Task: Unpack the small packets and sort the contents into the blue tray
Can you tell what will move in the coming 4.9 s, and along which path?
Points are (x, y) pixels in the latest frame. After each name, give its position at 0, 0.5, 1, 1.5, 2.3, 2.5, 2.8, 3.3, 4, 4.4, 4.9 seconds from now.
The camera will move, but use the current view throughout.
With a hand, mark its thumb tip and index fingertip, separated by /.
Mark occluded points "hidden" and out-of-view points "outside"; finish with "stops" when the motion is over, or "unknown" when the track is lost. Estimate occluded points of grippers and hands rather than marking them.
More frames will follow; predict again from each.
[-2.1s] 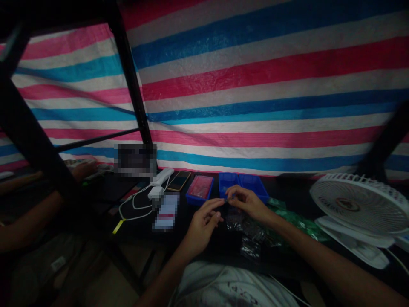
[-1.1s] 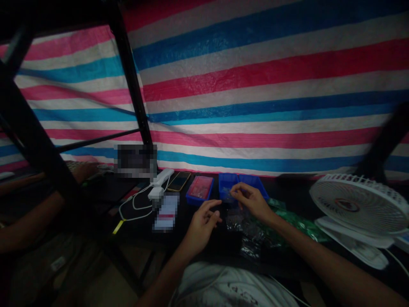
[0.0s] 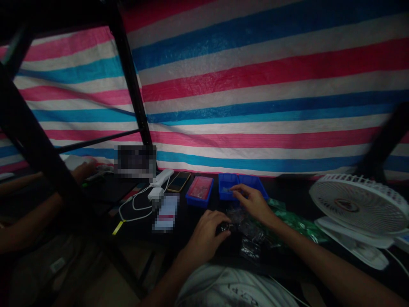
small clear plastic packet: (226, 227) (227, 231) (222, 218) (217, 207) (222, 212) (224, 211) stops
left hand: (230, 233)/(234, 224) (234, 238)/(233, 231) (224, 220)/(226, 223) (215, 206)/(215, 210) (219, 210)/(219, 214) (219, 210)/(220, 213) (220, 212)/(221, 211) (221, 213)/(224, 210) (223, 215)/(226, 215) (223, 215)/(226, 217) (224, 216)/(226, 221)
right hand: (234, 191)/(230, 191) (232, 193)/(228, 192) (231, 195)/(227, 194) (225, 209)/(222, 205) (225, 212)/(224, 212) (226, 211)/(227, 212) (226, 209)/(227, 209) (227, 206)/(227, 205) (226, 213)/(226, 213) (226, 215)/(228, 214) (226, 211)/(228, 217)

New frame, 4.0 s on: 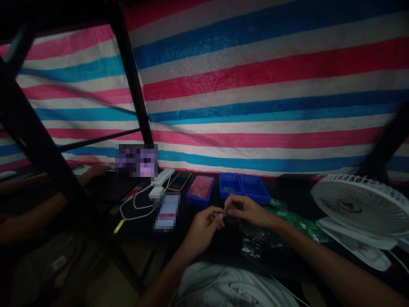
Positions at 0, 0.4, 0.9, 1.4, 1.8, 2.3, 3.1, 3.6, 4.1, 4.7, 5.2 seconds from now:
small clear plastic packet: (226, 214) (227, 215) (227, 211) (228, 217) (227, 215) (227, 213) (225, 211) (221, 210) (222, 209) (222, 206) (222, 210)
left hand: (224, 215)/(227, 215) (224, 215)/(227, 216) (224, 216)/(227, 220) (224, 216)/(225, 220) (223, 214)/(224, 220) (224, 215)/(225, 217) (222, 213)/(223, 217) (217, 208)/(219, 215) (218, 209)/(220, 209) (221, 211)/(216, 206) (220, 212)/(218, 208)
right hand: (227, 212)/(227, 212) (227, 214)/(229, 214) (227, 210)/(229, 216) (228, 215)/(230, 214) (228, 214)/(231, 213) (228, 211)/(231, 209) (227, 210)/(229, 211) (226, 207)/(228, 211) (228, 205)/(225, 209) (226, 212)/(222, 197) (226, 209)/(226, 210)

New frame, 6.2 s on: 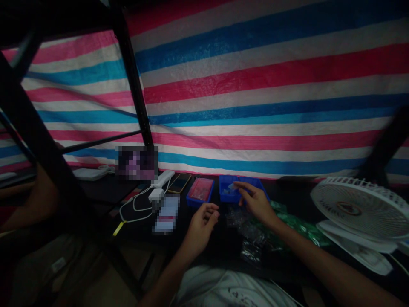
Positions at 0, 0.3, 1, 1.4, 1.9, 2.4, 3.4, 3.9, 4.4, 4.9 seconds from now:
small clear plastic packet: hidden hidden (230, 218) (227, 215) (226, 216) (227, 218) (224, 217) (226, 217) (225, 214) (223, 210)
left hand: (218, 212)/(218, 210) (218, 212)/(218, 210) (220, 214)/(222, 213) (219, 214)/(221, 213) (223, 217)/(223, 218) (227, 222)/(226, 223) (223, 217)/(223, 222) (224, 219)/(225, 221) (223, 218)/(223, 220) (220, 211)/(220, 216)
right hand: (239, 188)/(234, 183) (237, 189)/(233, 184) (230, 230)/(226, 215) (229, 211)/(230, 215) (227, 215)/(226, 213) (227, 216)/(227, 216) (226, 216)/(227, 216) (225, 216)/(228, 217) (226, 213)/(230, 213) (227, 209)/(226, 210)

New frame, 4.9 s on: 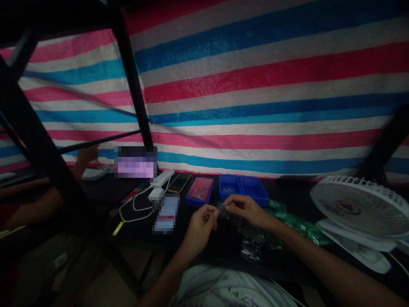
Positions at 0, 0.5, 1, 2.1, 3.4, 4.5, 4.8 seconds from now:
left hand: (220, 211)/(219, 216) (217, 209)/(218, 210) (221, 214)/(220, 212) (220, 213)/(220, 209) stops
right hand: (226, 209)/(226, 209) (228, 204)/(223, 204) (228, 208)/(222, 200) (228, 205)/(227, 206) stops

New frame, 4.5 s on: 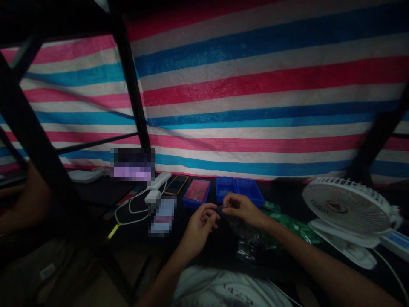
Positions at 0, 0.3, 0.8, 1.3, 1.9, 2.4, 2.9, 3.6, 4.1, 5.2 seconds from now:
small clear plastic packet: (220, 210) (220, 208) (226, 197) (223, 192) hidden hidden hidden hidden hidden hidden
left hand: (217, 215)/(217, 209) (217, 215)/(219, 209) (216, 214)/(217, 208) (216, 214)/(217, 208) (216, 214)/(217, 209) (216, 214)/(215, 207) (218, 213)/(217, 217) (216, 214)/(214, 206) (217, 215)/(218, 211) (217, 213)/(218, 210)
right hand: (223, 211)/(226, 208) (223, 211)/(225, 207) (230, 192)/(227, 195) (230, 192)/(226, 189) (224, 217)/(223, 215) (225, 201)/(225, 206) (223, 211)/(220, 209) (224, 210)/(224, 203) (225, 207)/(224, 209) (223, 212)/(224, 209)

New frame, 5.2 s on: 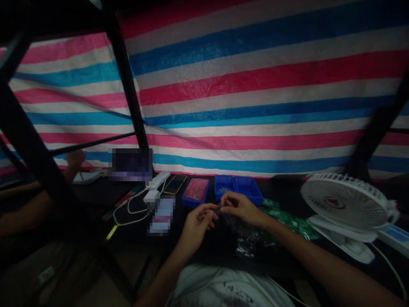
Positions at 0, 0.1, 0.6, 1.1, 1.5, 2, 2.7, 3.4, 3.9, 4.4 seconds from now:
small clear plastic packet: (219, 210) (219, 210) (218, 210) (219, 208) (218, 209) (217, 208) (219, 205) (223, 192) hidden hidden
right hand: (221, 210)/(223, 208) (222, 208)/(220, 207) (222, 205)/(219, 205) (222, 206)/(220, 204) (221, 208)/(220, 208) (223, 204)/(219, 206) (223, 202)/(223, 203) (227, 200)/(223, 187) (225, 203)/(221, 193) (221, 220)/(223, 213)

